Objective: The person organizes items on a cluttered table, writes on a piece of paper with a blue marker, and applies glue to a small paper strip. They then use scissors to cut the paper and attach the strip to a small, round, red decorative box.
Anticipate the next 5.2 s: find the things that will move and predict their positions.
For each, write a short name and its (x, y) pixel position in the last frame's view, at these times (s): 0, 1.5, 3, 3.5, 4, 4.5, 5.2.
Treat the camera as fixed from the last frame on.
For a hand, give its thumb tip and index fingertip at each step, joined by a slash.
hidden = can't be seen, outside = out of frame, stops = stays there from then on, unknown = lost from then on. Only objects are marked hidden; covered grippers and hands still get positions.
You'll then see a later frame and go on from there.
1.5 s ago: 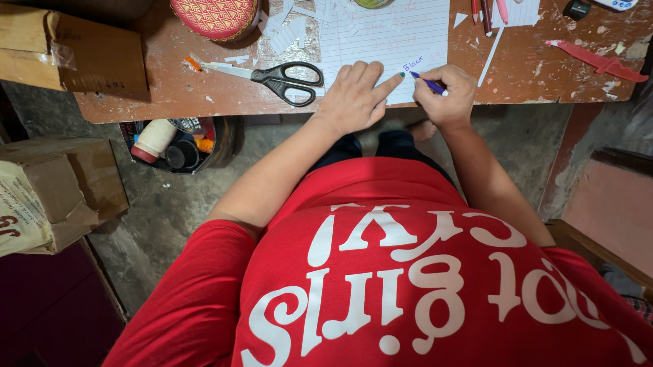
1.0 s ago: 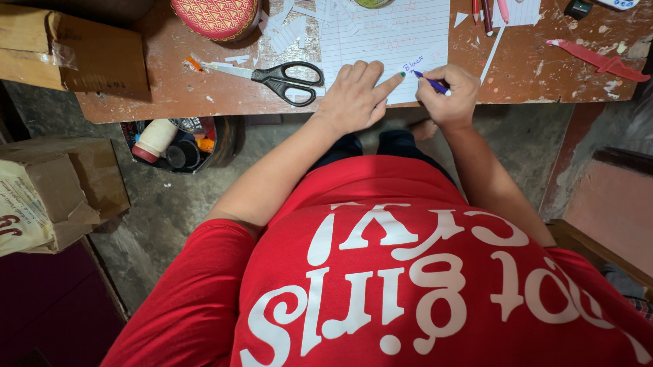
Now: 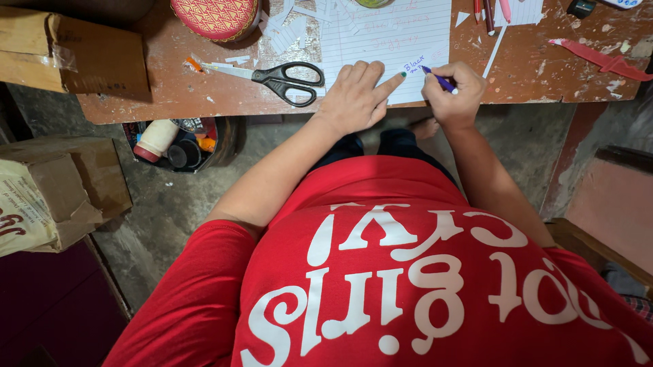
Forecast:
blue marker: (439, 79) (451, 72) (441, 18) (430, 31) (418, 44) (282, 9) (263, 4)
black-handled scissors: (267, 76) (267, 76) (267, 76) (267, 76) (267, 76) (267, 76) (231, 82)
left hand: (382, 101)/(401, 74) (382, 102)/(402, 75) (409, 43)/(406, 5) (407, 54)/(412, 19) (407, 60)/(414, 28) (268, 34)/(264, 22) (205, 86)/(201, 76)
right hand: (430, 74)/(435, 75) (443, 68)/(447, 70) (460, 35)/(454, 28) (436, 64)/(439, 46) (421, 60)/(421, 54) (420, 71)/(444, 26) (287, 75)/(280, 61)

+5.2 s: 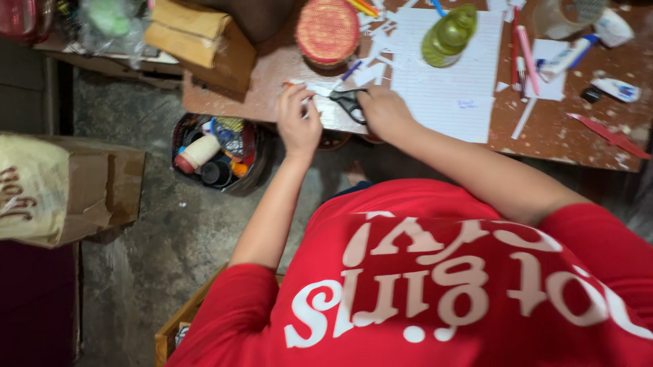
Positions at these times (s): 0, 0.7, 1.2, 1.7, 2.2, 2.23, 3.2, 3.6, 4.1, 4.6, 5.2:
black-handled scissors: (341, 98) (482, 89) (591, 104) (588, 105) (579, 99) (578, 100) (504, 116) (504, 109) (509, 107) (528, 100) (543, 58)
small handwritten paper label: (466, 105) (466, 105) (466, 105) (481, 97) (496, 89) (503, 85) (451, 65) (460, 75) (466, 78) (462, 73) (483, 92)
left hand: (312, 100)/(313, 92) (448, 126)/(462, 119) (474, 102)/(474, 87) (466, 83)/(464, 77) (486, 92)/(482, 90) (487, 94)/(483, 91) (437, 74)/(438, 77) (455, 78)/(454, 84) (462, 79)/(459, 90) (458, 77)/(460, 80) (474, 85)/(471, 67)
right hand: (366, 110)/(363, 99) (477, 100)/(480, 90) (570, 136)/(576, 109) (564, 132)/(567, 106) (546, 132)/(542, 111) (545, 133)/(538, 113) (491, 146)/(477, 127) (487, 137)/(474, 117) (488, 135)/(475, 114) (504, 125)/(491, 105) (492, 89)/(504, 61)

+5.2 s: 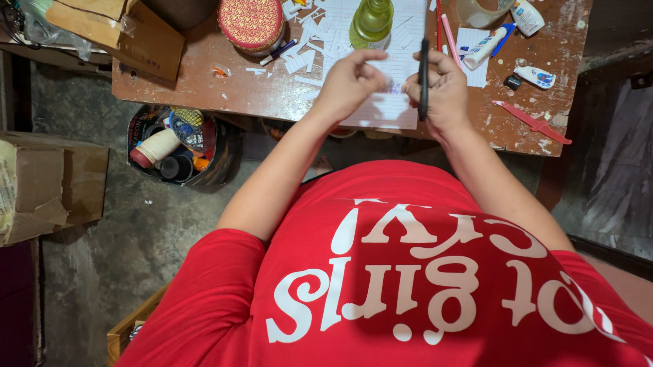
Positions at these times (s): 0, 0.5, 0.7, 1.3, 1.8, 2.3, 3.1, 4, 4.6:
black-handled scissors: (424, 56) (441, 45) (418, 85) (406, 88) (417, 88) (415, 91) (409, 93) (407, 96) (426, 41)
small handwritten paper label: (394, 88) (387, 59) (375, 39) (377, 36) (375, 34) (376, 40) (374, 45) (374, 51) (394, 94)
left hand: (384, 80)/(384, 61) (390, 64)/(391, 74) (377, 45)/(380, 54) (381, 42)/(383, 48) (379, 40)/(381, 50) (380, 49)/(378, 62) (376, 54)/(374, 65) (376, 60)/(374, 69) (388, 103)/(380, 105)
right hand: (405, 84)/(418, 56) (415, 78)/(423, 55) (412, 114)/(404, 87) (397, 120)/(395, 91) (413, 122)/(403, 95) (416, 124)/(404, 98) (409, 130)/(402, 100) (404, 131)/(399, 105) (405, 80)/(411, 51)

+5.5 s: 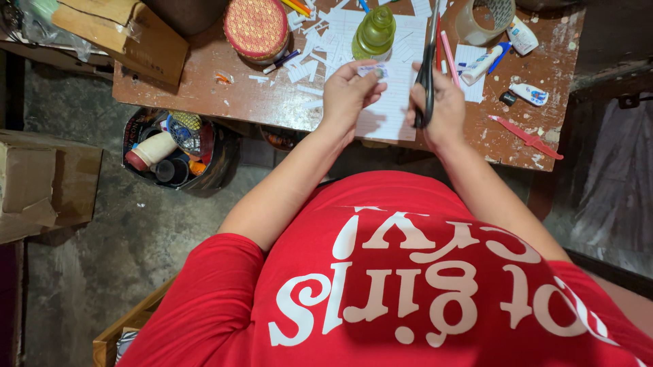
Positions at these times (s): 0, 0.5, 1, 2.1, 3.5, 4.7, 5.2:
black-handled scissors: (428, 58) (402, 99) (401, 92) (389, 121) (364, 113) stops
small handwritten paper label: (373, 71) (367, 42) (374, 46) (441, 83) (551, 138) (534, 143) (533, 143)
pink plastic knife: (527, 138) (527, 138) (527, 138) (527, 138) (523, 149) (548, 170) (541, 160)
left hand: (377, 73)/(377, 64) (370, 44)/(368, 35) (378, 49)/(376, 39) (409, 87)/(413, 82) (494, 150)/(503, 129) (489, 153)/(496, 133) (488, 154)/(496, 131)
right hand: (412, 90)/(414, 70) (403, 130)/(394, 101) (399, 124)/(392, 97) (409, 142)/(411, 117) (519, 159)/(516, 145) (522, 165)/(507, 153) (504, 151)/(500, 144)

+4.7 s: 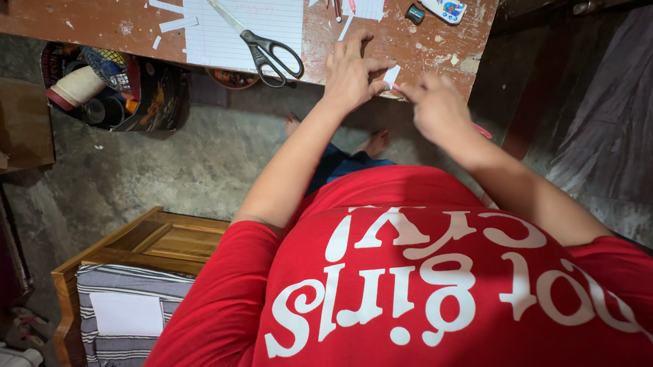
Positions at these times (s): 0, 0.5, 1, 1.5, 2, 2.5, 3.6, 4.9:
small handwritten paper label: (392, 76) (391, 76) (389, 76) (387, 74) (387, 75) (374, 81) (374, 81) (367, 49)
pink plastic knife: (439, 108) (435, 96) (434, 98) (391, 84) (395, 81) (423, 51) (406, 53) (406, 53)
left hand: (385, 88)/(391, 62) (385, 89)/(391, 60) (384, 89)/(390, 59) (381, 90)/(388, 58) (381, 90)/(389, 59) (368, 85)/(371, 57) (337, 92)/(338, 73) (363, 45)/(368, 42)
right hand: (419, 102)/(403, 87) (404, 85)/(400, 76) (404, 88)/(398, 79) (401, 92)/(395, 84) (404, 94)/(396, 85) (417, 58)/(420, 39) (367, 99)/(381, 44) (386, 36)/(388, 11)

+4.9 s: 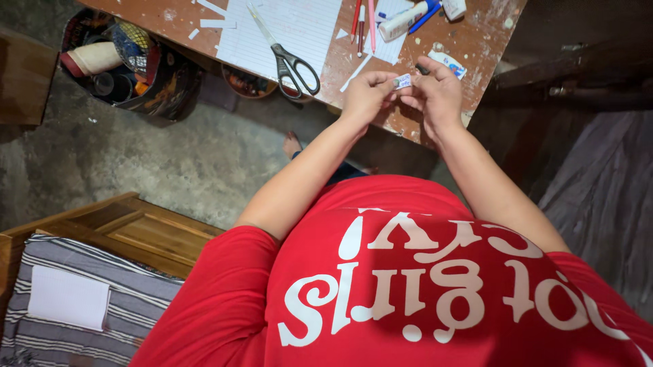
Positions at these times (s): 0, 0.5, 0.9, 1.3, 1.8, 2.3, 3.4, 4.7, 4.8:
small handwritten paper label: (403, 82) (302, 13) outside outside outside outside outside outside outside
left hand: (394, 80)/(398, 79) (306, 20)/(292, 0) outside outside outside outside outside outside outside
right hand: (416, 79)/(421, 60) (330, 15)/outside outside outside outside outside outside outside outside

